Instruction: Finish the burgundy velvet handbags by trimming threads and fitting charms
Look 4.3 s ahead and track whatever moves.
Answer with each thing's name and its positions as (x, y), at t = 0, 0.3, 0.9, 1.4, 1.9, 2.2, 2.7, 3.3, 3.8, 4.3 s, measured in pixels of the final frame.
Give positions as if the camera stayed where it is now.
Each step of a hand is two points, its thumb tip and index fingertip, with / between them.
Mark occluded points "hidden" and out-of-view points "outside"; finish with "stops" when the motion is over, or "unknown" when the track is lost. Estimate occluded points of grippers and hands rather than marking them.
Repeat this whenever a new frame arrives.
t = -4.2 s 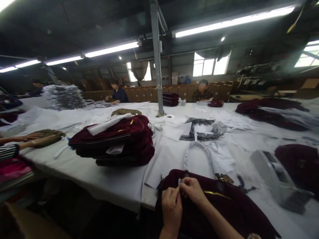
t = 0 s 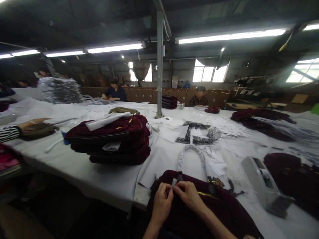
small white paper wrap: (174, 183) (173, 183) (173, 182) (173, 184) (171, 184) (172, 184) (173, 189) (174, 189) (175, 189) (176, 185)
left hand: (172, 188)/(173, 192) (171, 187)/(172, 191) (169, 190)/(173, 185) (171, 189)/(172, 192) (169, 187)/(172, 190) (170, 188)/(172, 190) (167, 193)/(171, 195) (169, 191)/(171, 195) (173, 191)/(173, 190) (168, 204)/(175, 193)
right hand: (175, 186)/(175, 192) (174, 186)/(173, 186) (172, 185)/(173, 191) (174, 187)/(176, 193) (183, 184)/(181, 183) (176, 189)/(172, 183) (173, 191)/(171, 191) (175, 189)/(173, 190) (176, 189)/(174, 191) (174, 184)/(174, 188)

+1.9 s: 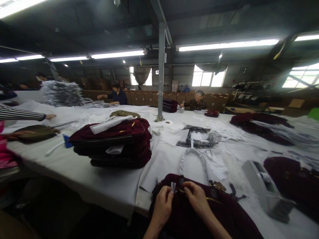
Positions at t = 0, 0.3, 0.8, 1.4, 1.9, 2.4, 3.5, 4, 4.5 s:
small white paper wrap: (173, 187) (174, 188) (175, 192) (176, 192) (177, 193) (178, 189) hidden (175, 189) hidden
left hand: (171, 191)/(174, 194) (172, 191)/(174, 194) (169, 197)/(173, 199) (171, 195)/(173, 199) (175, 195)/(175, 194) (170, 208)/(177, 196) unknown
right hand: (185, 188)/(182, 186) (178, 192)/(174, 187) (175, 195)/(173, 194) (177, 192)/(175, 194) (178, 192)/(176, 195) (176, 188)/(176, 192) unknown

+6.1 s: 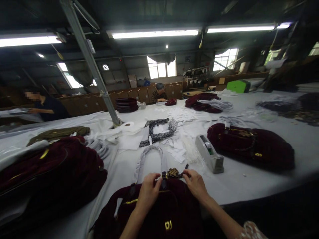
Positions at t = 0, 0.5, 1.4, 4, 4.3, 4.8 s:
burgundy velvet handbag: (152, 211) (150, 205) (150, 204) (150, 210) stops
gold ornamental charm: (173, 173) (171, 171) (170, 168) (159, 195) stops
thin plastic tag loop: hidden hidden hidden (207, 212) (181, 203) (182, 199)
left hand: (159, 179)/(160, 177) (166, 188)/(168, 181) (161, 186)/(160, 178) unknown
right hand: (185, 173)/(183, 172) (174, 176)/(176, 171) (170, 169)/(170, 173) (222, 214)/(225, 225) (202, 235)/outside (197, 236)/outside

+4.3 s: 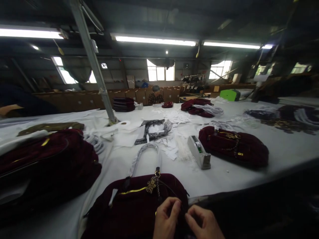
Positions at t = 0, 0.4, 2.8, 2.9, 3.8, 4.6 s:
gold ornamental charm: (152, 185) (152, 185) hidden hidden (151, 176) (151, 178)
thin plastic tag loop: (170, 191) (172, 187) (162, 174) (163, 178) (160, 177) (159, 178)
left hand: (180, 201)/(182, 206) (177, 202)/(177, 212) unknown
right hand: (186, 214)/(191, 225) (182, 216)/(185, 225) (169, 175)/(165, 177) (169, 175)/(166, 178) (166, 177)/(164, 182) (164, 178)/(162, 183)

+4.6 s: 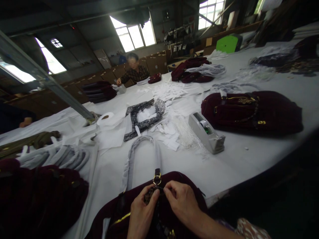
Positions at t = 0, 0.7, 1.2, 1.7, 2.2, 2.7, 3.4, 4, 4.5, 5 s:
gold ornamental charm: (149, 195) (147, 195) (148, 196) (146, 196) (147, 192) (151, 193) (156, 194) (156, 198) stops
thin plastic tag loop: (161, 189) (160, 188) (160, 188) (159, 187) (158, 184) (158, 183) hidden hidden hidden hidden
left hand: (158, 190)/(157, 185) (155, 190)/(156, 186) (158, 190)/(158, 186) (156, 188)/(155, 185) (156, 183)/(156, 183) (157, 183)/(156, 186) (154, 184)/(154, 185) (156, 185)/(157, 183) (154, 184)/(157, 185) (157, 184)/(157, 186)
right hand: (168, 188)/(166, 194) (168, 189)/(165, 196) (167, 188)/(164, 194) (167, 186)/(163, 192) (167, 183)/(161, 184) (166, 181)/(162, 185) (161, 182)/(157, 186) (162, 183)/(160, 186) stops

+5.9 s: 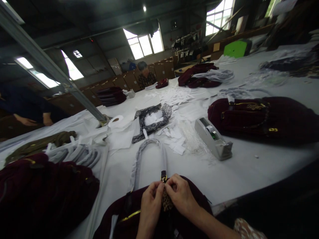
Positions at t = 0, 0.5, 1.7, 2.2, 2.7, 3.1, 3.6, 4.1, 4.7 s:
gold ornamental charm: (166, 200) (161, 190) hidden hidden (167, 204) (167, 198) (167, 201) (164, 192) (162, 200)
left hand: (164, 184)/(165, 186) (158, 181)/(158, 187) (155, 180)/(157, 185) unknown
right hand: (168, 184)/(168, 190) (171, 178)/(167, 179) (162, 185)/(162, 187) (165, 183)/(165, 184) (167, 184)/(169, 188) (170, 181)/(169, 188) (167, 181)/(166, 187) (164, 181)/(164, 180) (160, 186)/(161, 185)

